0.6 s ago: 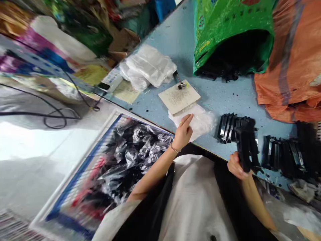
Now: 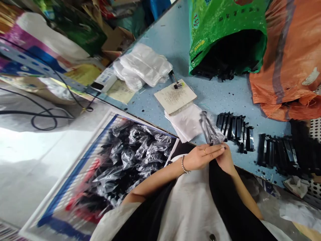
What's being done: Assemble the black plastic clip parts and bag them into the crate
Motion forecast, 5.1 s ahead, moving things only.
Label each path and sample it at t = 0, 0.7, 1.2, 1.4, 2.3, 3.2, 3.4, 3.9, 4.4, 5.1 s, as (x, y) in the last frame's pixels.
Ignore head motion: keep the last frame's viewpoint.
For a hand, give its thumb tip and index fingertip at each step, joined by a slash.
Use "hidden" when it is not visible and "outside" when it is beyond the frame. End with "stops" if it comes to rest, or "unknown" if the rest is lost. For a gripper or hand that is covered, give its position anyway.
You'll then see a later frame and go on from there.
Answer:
bunch of black plastic clips: (224, 125) (224, 125) (224, 125) (222, 129) (204, 126) hidden hidden hidden hidden hidden
small clear plastic bag: hidden (189, 121) (189, 121) (191, 121) (202, 124) hidden hidden hidden hidden hidden
bunch of black plastic clips: (234, 128) (234, 128) (234, 128) (234, 128) (234, 128) (234, 128) (225, 127) (208, 134) (198, 126) (152, 142)
small clear plastic bag: hidden hidden hidden hidden hidden (190, 122) (190, 119) (192, 121) (200, 123) (153, 139)
left hand: (210, 153)/(221, 146) (122, 148)/(123, 149) unknown
right hand: (213, 142)/(213, 147) (201, 145)/(199, 142) (217, 136)/(215, 135) (226, 124)/(221, 121) (205, 136)/(204, 142) (229, 134)/(236, 132) (229, 135)/(233, 132) (214, 143)/(209, 144) (201, 141)/(202, 139) (202, 146)/(199, 138)

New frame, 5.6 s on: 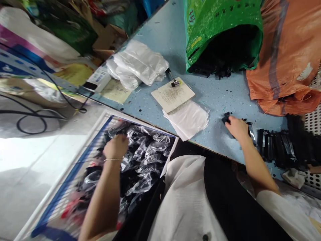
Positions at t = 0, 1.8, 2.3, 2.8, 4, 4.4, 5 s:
bunch of black plastic clips: (252, 133) (252, 133) (250, 133) (220, 125) hidden hidden hidden
right hand: (227, 123)/(228, 121) (234, 133)/(232, 130) (251, 138)/(254, 136) (220, 135)/(216, 138) (209, 137)/(207, 135) (219, 128)/(217, 127) (233, 66)/(232, 66)

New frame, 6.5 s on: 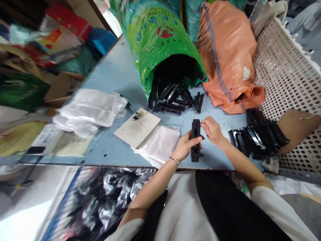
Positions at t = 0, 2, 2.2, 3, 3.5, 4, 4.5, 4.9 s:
black plastic clip: (196, 140) (193, 143) (182, 130) (211, 146) stops
black plastic clip: (199, 102) (199, 102) (199, 102) (199, 102) (199, 100) (197, 130) (188, 129) (186, 130)
left hand: (202, 137)/(200, 135) (198, 131)/(198, 139) (186, 127)/(184, 125) (203, 136)/(202, 128) (196, 114)/(192, 112) (200, 124)/(200, 127) (190, 125)/(192, 124) (187, 121)/(191, 123)
right hand: (202, 124)/(201, 127) (193, 157)/(199, 156) (193, 147)/(195, 151) (200, 105)/(202, 109) (197, 109)/(200, 103) (204, 116)/(205, 121) (193, 143)/(196, 147) (188, 145)/(194, 148)

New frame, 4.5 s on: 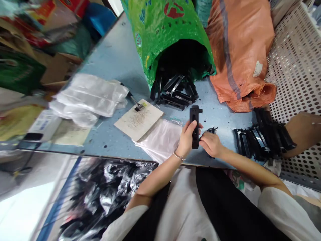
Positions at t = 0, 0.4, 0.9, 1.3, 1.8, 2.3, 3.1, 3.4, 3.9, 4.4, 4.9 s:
black plastic clip: (195, 127) (193, 128) (190, 126) (204, 139) (208, 141) (213, 144) stops
black plastic clip: hidden hidden hidden (191, 88) (194, 114) (197, 133) (199, 138) (198, 138) hidden hidden hidden
black plastic clip: hidden hidden hidden hidden hidden (182, 98) (181, 97) (197, 104) (200, 129) (197, 136) (197, 137)
left hand: (196, 123)/(197, 121) (193, 118)/(197, 120) (193, 119)/(192, 120) (204, 134)/(201, 128) (199, 111)/(196, 109) (201, 126)/(200, 128) (195, 133)/(194, 127) (192, 119)/(188, 113) (205, 132)/(195, 114) (201, 133)/(200, 119) (202, 137)/(199, 122)
right hand: (197, 142)/(200, 146) (193, 144)/(199, 147) (196, 139)/(199, 146) (193, 92)/(194, 92) (199, 123)/(200, 117) (204, 118)/(203, 120) (189, 96)/(187, 95) (205, 107)/(202, 108) (204, 122)/(206, 120) (204, 128)/(207, 125) (203, 132)/(209, 128)

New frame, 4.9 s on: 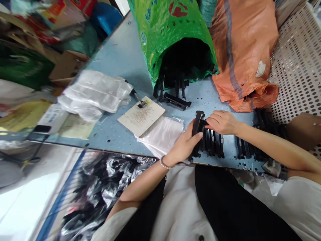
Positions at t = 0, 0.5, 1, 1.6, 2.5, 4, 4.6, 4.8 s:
black plastic clip: (198, 133) (189, 124) (188, 134) (191, 135) hidden hidden hidden hidden
black plastic clip: (178, 101) (178, 101) (178, 101) (178, 101) (190, 130) (187, 138) (188, 138) (177, 146)
left hand: (202, 133)/(200, 119) (191, 121)/(191, 111) (193, 129)/(197, 125) (193, 137)/(189, 122) (193, 122)/(191, 116) unknown
right hand: (203, 129)/(210, 126) (193, 148)/(199, 142) (202, 125)/(203, 125) (198, 127)/(203, 131) (200, 122)/(201, 123) (188, 155)/(188, 145) (194, 143)/(188, 150) (182, 144)/(175, 155)

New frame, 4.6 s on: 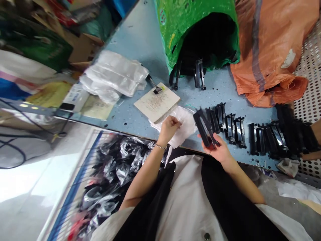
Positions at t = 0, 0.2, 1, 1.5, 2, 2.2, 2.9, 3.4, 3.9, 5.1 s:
black plastic clip: (204, 128) (191, 135) (200, 139) (148, 151) hidden hidden hidden hidden hidden hidden
small clear plastic bag: (180, 125) (179, 124) (178, 124) (143, 148) hidden hidden hidden hidden hidden hidden
bunch of black plastic clips: (214, 120) (214, 120) (214, 120) (214, 120) (214, 120) (212, 121) (193, 135) (189, 133) (182, 127) hidden
bunch of black plastic clips: (221, 115) (221, 115) (221, 115) (221, 115) (221, 115) (221, 115) (221, 115) (221, 115) (221, 115) (209, 133)
left hand: (179, 123)/(180, 124) (174, 126)/(180, 119) (183, 134)/(190, 118) (161, 159)/(166, 151) (122, 142)/(120, 146) (160, 133)/(162, 133) (174, 127)/(181, 122) (180, 140)/(190, 128) (187, 148)/(195, 135) (178, 124)/(179, 125)
right hand: (210, 133)/(203, 140) (197, 134)/(189, 144) (209, 139)/(199, 150) (188, 160)/(180, 151) (204, 134)/(201, 132) (215, 129)/(221, 130) (197, 142)/(194, 150) (194, 140)/(195, 143) (188, 138)/(189, 142) (213, 140)/(211, 138)

